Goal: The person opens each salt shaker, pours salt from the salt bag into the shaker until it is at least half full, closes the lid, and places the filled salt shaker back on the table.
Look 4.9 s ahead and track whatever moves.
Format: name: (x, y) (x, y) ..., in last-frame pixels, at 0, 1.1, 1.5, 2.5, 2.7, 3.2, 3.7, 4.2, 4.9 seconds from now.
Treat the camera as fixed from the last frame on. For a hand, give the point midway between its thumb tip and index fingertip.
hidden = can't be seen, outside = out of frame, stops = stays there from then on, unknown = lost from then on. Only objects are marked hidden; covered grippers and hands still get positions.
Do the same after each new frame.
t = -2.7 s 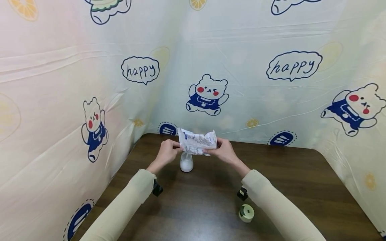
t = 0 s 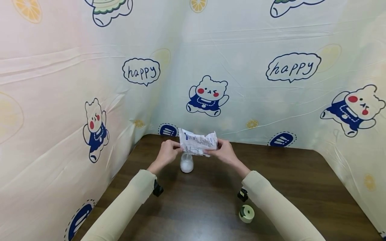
white plastic salt bag: (198, 143) (201, 147) (202, 148) (203, 149) (203, 149) (204, 150) (206, 152) (208, 152) (210, 153)
left hand: (177, 149) (179, 148) (179, 148) (180, 146) (180, 146) (181, 146) (183, 145) (184, 144) (188, 143)
right hand: (200, 147) (201, 155) (202, 155) (202, 158) (202, 159) (202, 161) (203, 164) (204, 165) (207, 165)

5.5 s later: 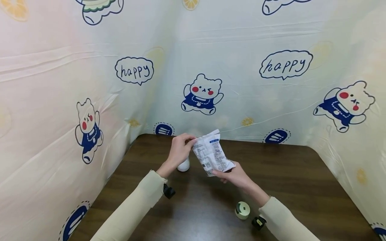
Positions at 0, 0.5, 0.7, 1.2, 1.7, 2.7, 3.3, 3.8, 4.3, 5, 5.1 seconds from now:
white plastic salt bag: (211, 155) (216, 158) (218, 159) (224, 161) (228, 165) (233, 170) (235, 172) (235, 173) (235, 174) (240, 168) (242, 167)
left hand: (191, 140) (198, 142) (200, 142) (208, 145) (214, 149) (221, 155) (222, 158) (216, 174) (216, 176) (222, 171) (224, 169)
right hand: (209, 169) (216, 171) (218, 172) (226, 174) (231, 175) (236, 177) (237, 179) (237, 183) (237, 184) (243, 177) (244, 175)

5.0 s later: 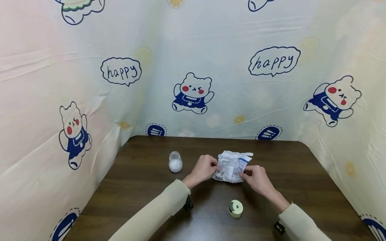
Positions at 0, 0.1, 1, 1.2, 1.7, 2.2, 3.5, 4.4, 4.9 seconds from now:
white plastic salt bag: (232, 167) (234, 165) (242, 159) (242, 159) (242, 163) (243, 164) (243, 161) stops
left hand: (214, 170) (216, 169) (225, 163) (225, 164) (224, 167) (224, 169) (224, 165) (220, 166) (213, 172)
right hand: (235, 176) (236, 174) (244, 166) (244, 166) (243, 169) (243, 172) (246, 171) (235, 195) (228, 202)

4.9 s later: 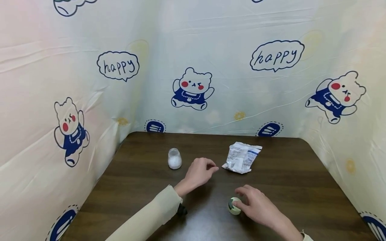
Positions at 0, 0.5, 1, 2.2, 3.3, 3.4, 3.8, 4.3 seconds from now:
left hand: (213, 169) (200, 177) (186, 182) (170, 157) (173, 159) (173, 158) (171, 159) (169, 163)
right hand: (227, 200) (224, 205) (224, 207) stops

